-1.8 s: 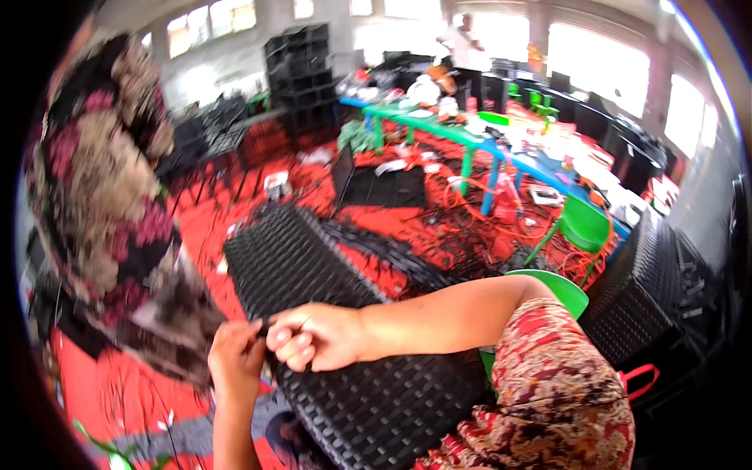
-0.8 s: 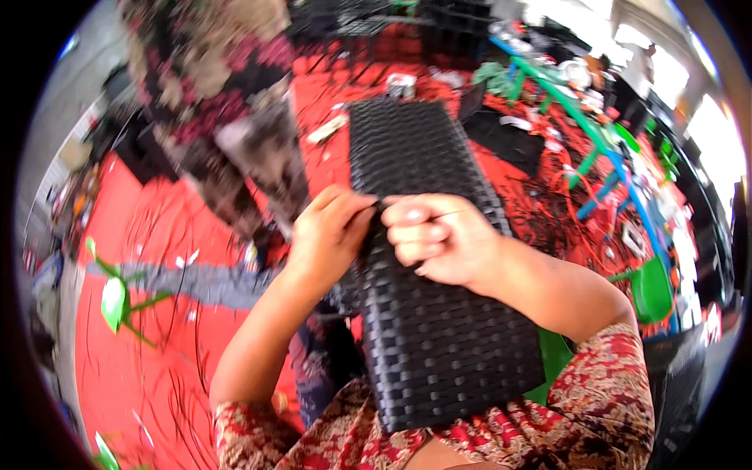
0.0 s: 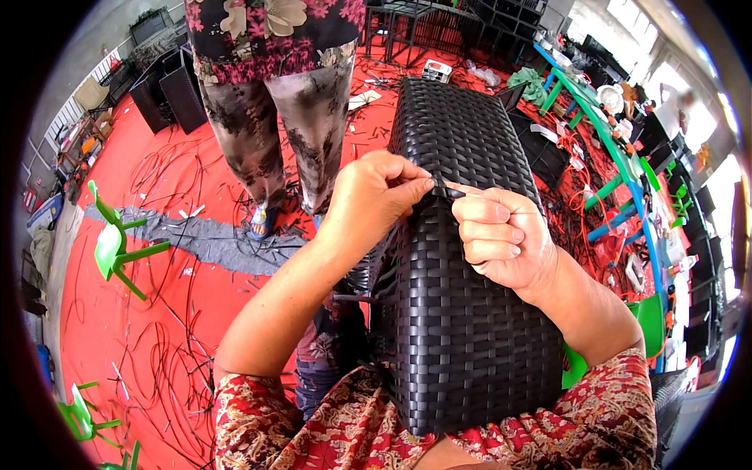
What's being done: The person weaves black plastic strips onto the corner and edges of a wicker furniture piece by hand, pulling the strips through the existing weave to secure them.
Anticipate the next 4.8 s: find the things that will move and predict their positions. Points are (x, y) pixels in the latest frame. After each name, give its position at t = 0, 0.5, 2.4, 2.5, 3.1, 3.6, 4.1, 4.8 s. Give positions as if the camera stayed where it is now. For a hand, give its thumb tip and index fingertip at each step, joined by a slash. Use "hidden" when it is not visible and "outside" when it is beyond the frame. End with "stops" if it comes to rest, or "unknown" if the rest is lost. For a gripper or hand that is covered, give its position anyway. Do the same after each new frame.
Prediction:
black woven wicker furniture piece: (464, 268) (459, 275) (471, 264) (472, 264) (447, 264) (422, 258) stops
black plastic weaving strip: (442, 188) (455, 190) (404, 174) (395, 146) (446, 151) (475, 126) (460, 142) (466, 149)
left hand: (428, 183)/(423, 180) (438, 174)/(428, 174) (379, 171)/(359, 176) (365, 136)/(343, 128) (319, 146)/(318, 129) (426, 218)/(428, 198) (451, 241)/(455, 212) (461, 241)/(461, 207)
right hand: (474, 188)/(505, 204) (478, 197)/(479, 198) (466, 164)/(460, 158) (436, 169)/(426, 160) (476, 71)/(449, 83) (488, 81)/(470, 95) (483, 154)/(480, 159) (488, 166)/(487, 161)

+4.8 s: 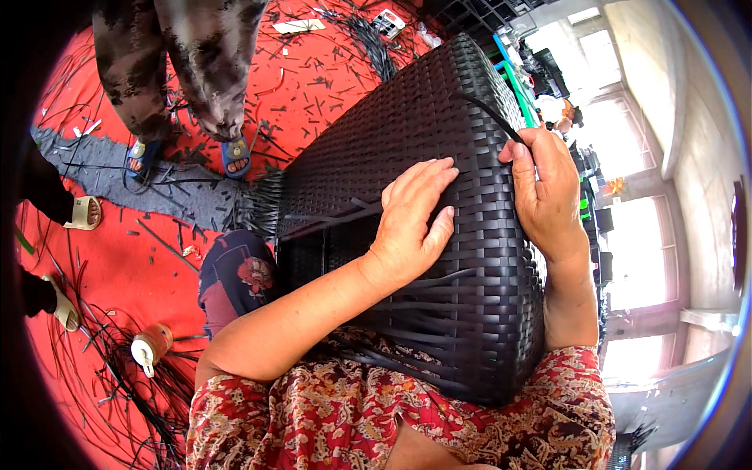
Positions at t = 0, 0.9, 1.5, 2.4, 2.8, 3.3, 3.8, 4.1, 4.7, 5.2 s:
black woven wicker furniture piece: (423, 223) (432, 229) (423, 233) (460, 223) (468, 234) (472, 230) (476, 228) (470, 227) (466, 229) (461, 227)
black plastic weaving strip: (498, 120) (503, 136) (503, 124) (518, 130) (535, 150) (596, 169) (540, 176) (523, 175) (520, 181) (517, 176)
left hand: (444, 210)/(457, 174) (462, 217)/(473, 208) (444, 227)/(456, 208) (491, 191)/(492, 182) (500, 218)/(503, 207) (496, 203)/(499, 192) (497, 202)/(501, 191) (497, 202)/(501, 192) (497, 203)/(501, 194) (498, 188)/(499, 188)
right hand: (516, 147)/(517, 141) (520, 164)/(520, 161) (518, 155)/(516, 157) (529, 157)/(527, 157) (542, 178)/(533, 179) (673, 138)/(654, 131) (537, 162)/(563, 173) (523, 165)/(546, 176) (523, 167)/(541, 175) (520, 164)/(538, 177)

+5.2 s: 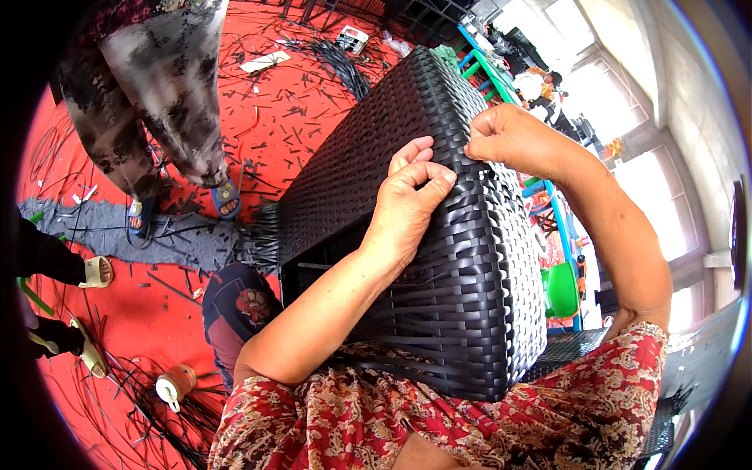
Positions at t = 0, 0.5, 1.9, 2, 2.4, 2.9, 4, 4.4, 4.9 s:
black woven wicker furniture piece: (418, 226) (420, 227) (435, 230) (434, 228) (428, 240) (443, 251) (440, 247) (436, 243) (425, 240)
black plastic weaving strip: (472, 162) (474, 165) (502, 169) (500, 166) (467, 172) (484, 191) (471, 179) (453, 176) (463, 172)
left hand: (454, 178)/(455, 179) (454, 185)/(457, 181) (458, 163)/(448, 154) (453, 158)/(439, 149) (440, 149)/(419, 139) (457, 180)/(434, 154) (449, 175)/(430, 150) (448, 169)/(431, 147) (433, 184)/(439, 170)
right hand: (473, 150)/(495, 157) (473, 151)/(498, 156) (498, 144)/(509, 159) (507, 144)/(512, 160) (467, 189)/(472, 198) (496, 190)/(496, 193) (470, 168)/(465, 158) (451, 160)/(455, 151) (466, 160)/(464, 148)

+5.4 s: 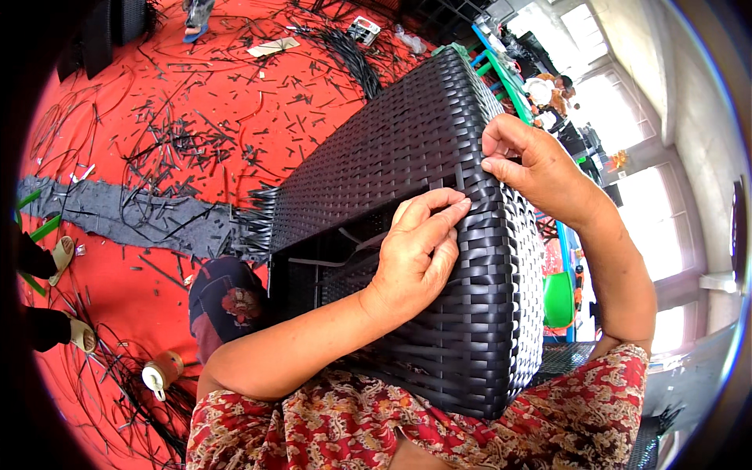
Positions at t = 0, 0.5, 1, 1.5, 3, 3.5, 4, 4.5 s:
black woven wicker furniture piece: (411, 235) (414, 235) (412, 236) (401, 240) (401, 239) (452, 237) (460, 236) (433, 232)
black plastic weaving strip: (484, 168) (487, 169) (484, 167) (458, 171) (453, 193) (455, 195) stops
left hand: (446, 231)/(465, 204) (437, 191)/(444, 177) (455, 171)/(457, 165) (448, 167)/(449, 171) (442, 194)/(449, 194) (446, 189)/(453, 189) (423, 183)/(432, 182) (448, 192)/(459, 185)
right hand: (487, 166)/(496, 157) (507, 165)/(503, 158) (507, 163)/(504, 159) (483, 157)/(476, 140) (463, 167)/(487, 166) (451, 176)/(457, 171) (443, 145)/(453, 154) (472, 169)/(476, 165)

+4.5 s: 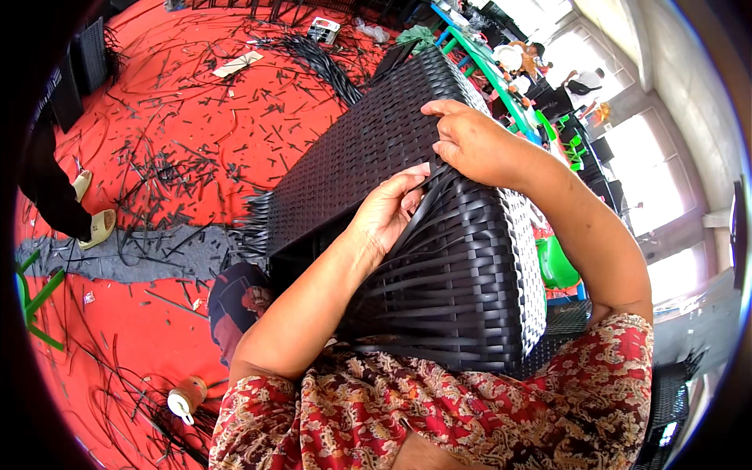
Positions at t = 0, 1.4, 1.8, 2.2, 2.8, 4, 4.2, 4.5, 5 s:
black woven wicker furniture piece: (411, 217) (390, 214) (393, 208) (408, 221) (414, 242) (368, 230) (369, 230) (375, 258) (431, 233)
black plastic weaving strip: (432, 179) hidden hidden (364, 189) hidden hidden hidden hidden hidden
left hand: (420, 175)/(431, 165) (412, 167)/(417, 166) (415, 164)/(414, 164) (322, 183)/(323, 186) (463, 144)/(454, 116) (407, 149)/(400, 112) (400, 149)/(380, 102) (408, 200)/(389, 145) (417, 253)/(423, 206)
right hand: (437, 148)/(442, 143) (427, 151)/(431, 144) (420, 147)/(423, 140) (503, 165)/(490, 171) (520, 167)/(512, 135) (433, 183)/(424, 132) (436, 198)/(428, 142) (452, 220)/(444, 176) (451, 261)/(452, 212)

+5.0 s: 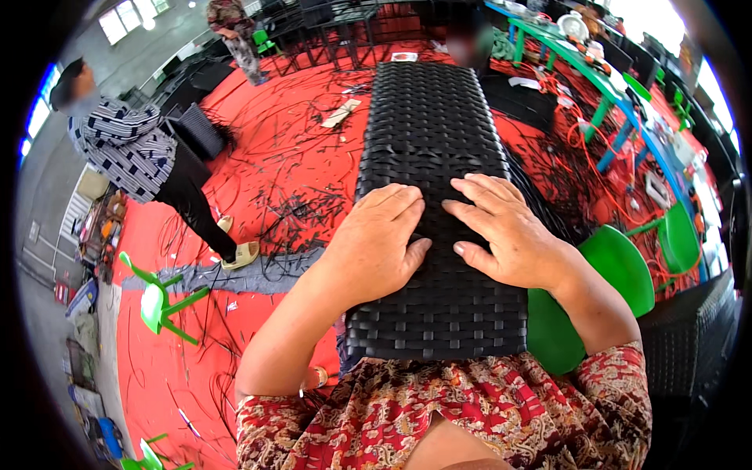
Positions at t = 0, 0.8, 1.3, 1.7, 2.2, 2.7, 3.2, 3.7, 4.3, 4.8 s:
black woven wicker furniture piece: (435, 223) (438, 213) (426, 220) (414, 236) (413, 231) (411, 227) (416, 226) (422, 222) stops
left hand: (423, 240)/(421, 203) (395, 199)/(385, 171) (368, 201)/(377, 185) (354, 240)/(365, 216) (350, 221)/(350, 192) (352, 222)/(353, 210) (351, 195)/(351, 189) (367, 144)/(356, 120) (378, 186)/(375, 161) (397, 209)/(390, 198)
right hand: (463, 245)/(455, 204) (436, 202)/(412, 173) (426, 209)/(397, 182) (420, 241)/(387, 212) (393, 203)/(361, 180) (391, 227)/(366, 199) (441, 153)/(420, 134) (423, 172)/(411, 147) (454, 148)/(443, 131) (453, 123)/(443, 111)

